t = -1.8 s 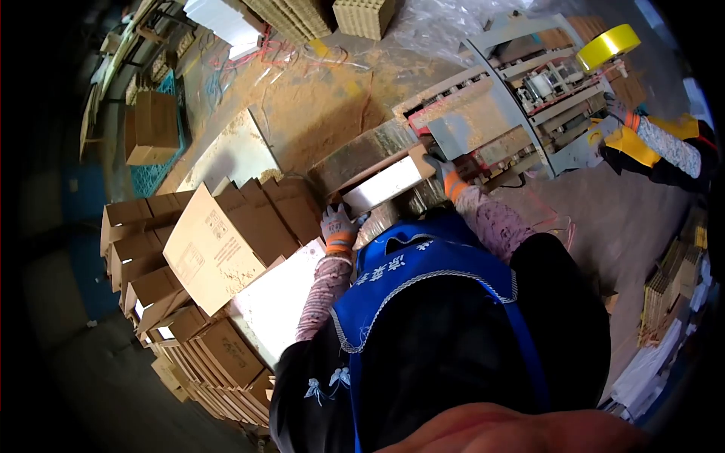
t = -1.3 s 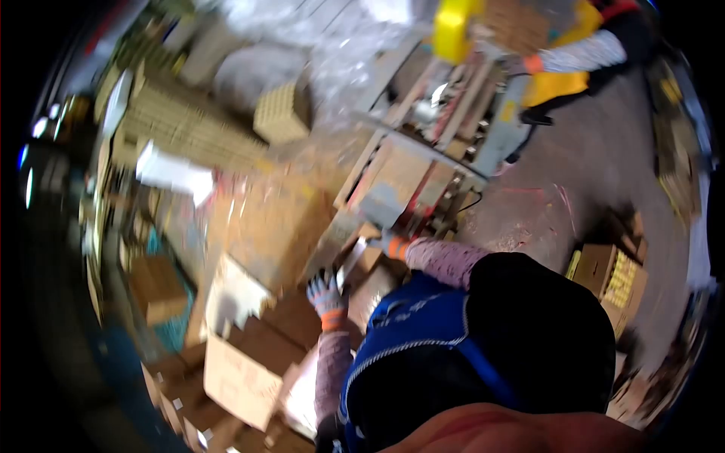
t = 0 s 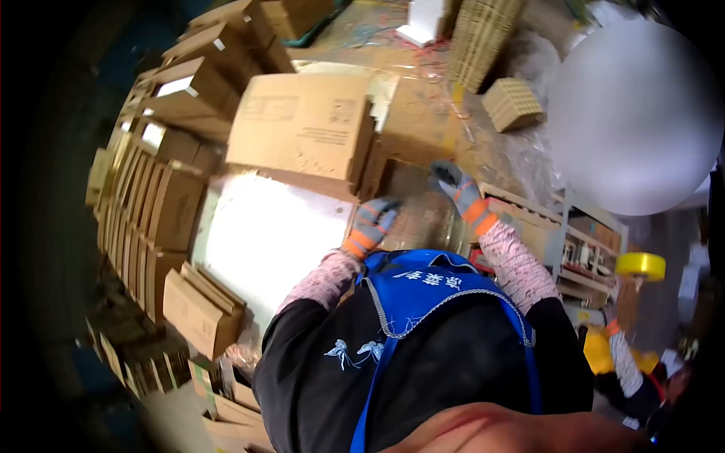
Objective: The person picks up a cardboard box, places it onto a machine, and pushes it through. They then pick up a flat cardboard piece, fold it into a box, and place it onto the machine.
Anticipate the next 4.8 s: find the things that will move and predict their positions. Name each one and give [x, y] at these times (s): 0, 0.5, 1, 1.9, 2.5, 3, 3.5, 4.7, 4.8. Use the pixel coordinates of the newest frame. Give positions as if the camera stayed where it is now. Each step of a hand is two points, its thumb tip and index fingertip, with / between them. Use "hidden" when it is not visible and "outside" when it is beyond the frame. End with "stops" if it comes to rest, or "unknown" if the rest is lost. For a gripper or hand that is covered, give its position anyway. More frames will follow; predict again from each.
cardboard box with white foam insert: [300, 125] [306, 127] [353, 136] [425, 226] [442, 221] [455, 219] [454, 223] hidden hidden
cardboard box with white foam insert: hidden hidden [272, 140] [272, 140] [272, 140] [272, 140] [272, 140] [324, 154] [331, 155]
left hand: [391, 208]/[393, 200] [237, 150]/[237, 148] [275, 142]/[284, 137] [380, 202]/[376, 199] [419, 219]/[414, 199] [450, 210]/[461, 182] [429, 236]/[446, 216] [268, 148]/[263, 142] [273, 149]/[266, 143]
right hand: [436, 182]/[435, 166] [376, 86]/[375, 81] [438, 113]/[433, 104] [486, 213]/[483, 209] [474, 230]/[487, 231] [470, 232]/[490, 229] [472, 269]/[484, 256] [384, 112]/[388, 101] [392, 114]/[397, 101]

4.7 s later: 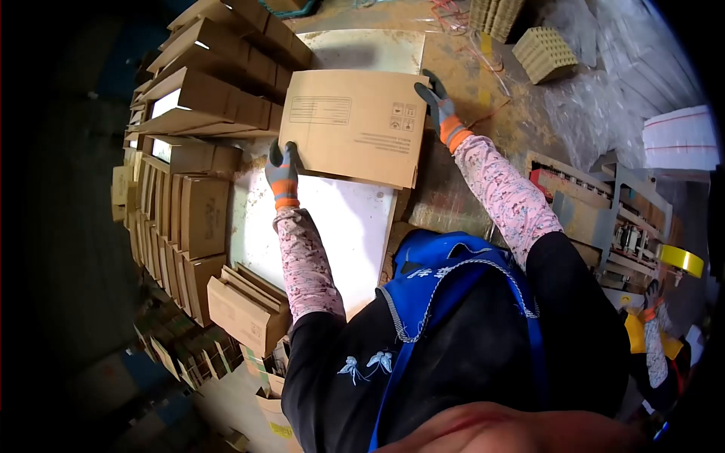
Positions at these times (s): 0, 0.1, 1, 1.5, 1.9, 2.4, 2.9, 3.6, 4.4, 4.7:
cardboard box with white foam insert: [353, 127] [362, 127] [460, 165] [449, 194] [460, 191] [464, 181] [484, 197] hidden hidden hidden
cardboard box with white foam insert: hidden hidden [336, 136] [336, 136] [336, 136] [336, 136] [336, 136] [351, 139] [384, 148] [473, 169]
left hand: [290, 145]/[283, 138] [295, 145]/[286, 137] [408, 141]/[412, 131] [425, 175]/[424, 176] [445, 170]/[440, 168] [482, 188]/[478, 172] [500, 217]/[515, 202] [298, 159]/[281, 154] [332, 137]/[333, 133] [419, 154]/[425, 132]
right hand: [419, 87]/[422, 72] [430, 89]/[433, 73] [532, 161]/[526, 154] [530, 194]/[524, 188] [527, 215]/[535, 210] [521, 202]/[549, 204] [517, 225]/[534, 207] [414, 105]/[412, 98] [453, 148]/[455, 141] [536, 177]/[528, 171]

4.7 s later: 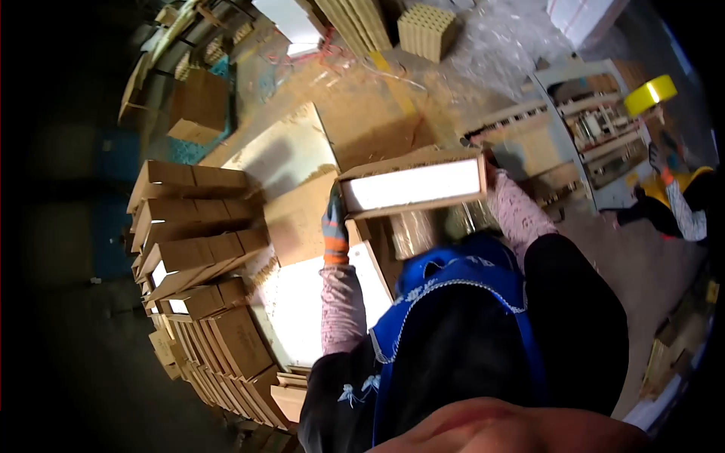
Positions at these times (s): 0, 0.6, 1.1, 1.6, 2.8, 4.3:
cardboard box with white foam insert: [412, 183] [434, 193] [437, 192] [448, 193] hidden hidden
cardboard box with white foam insert: [299, 220] [299, 220] [299, 220] [299, 220] [316, 223] [434, 192]
left hand: [346, 211]/[339, 192] [398, 215]/[389, 204] [416, 214]/[402, 202] [430, 218]/[429, 191] [287, 252]/[278, 252] [404, 212]/[384, 197]
right hand: [469, 148]/[461, 148] [484, 174]/[480, 174] [484, 176]/[477, 178] [472, 184]/[481, 174] [337, 181]/[336, 172] [480, 172]/[477, 171]

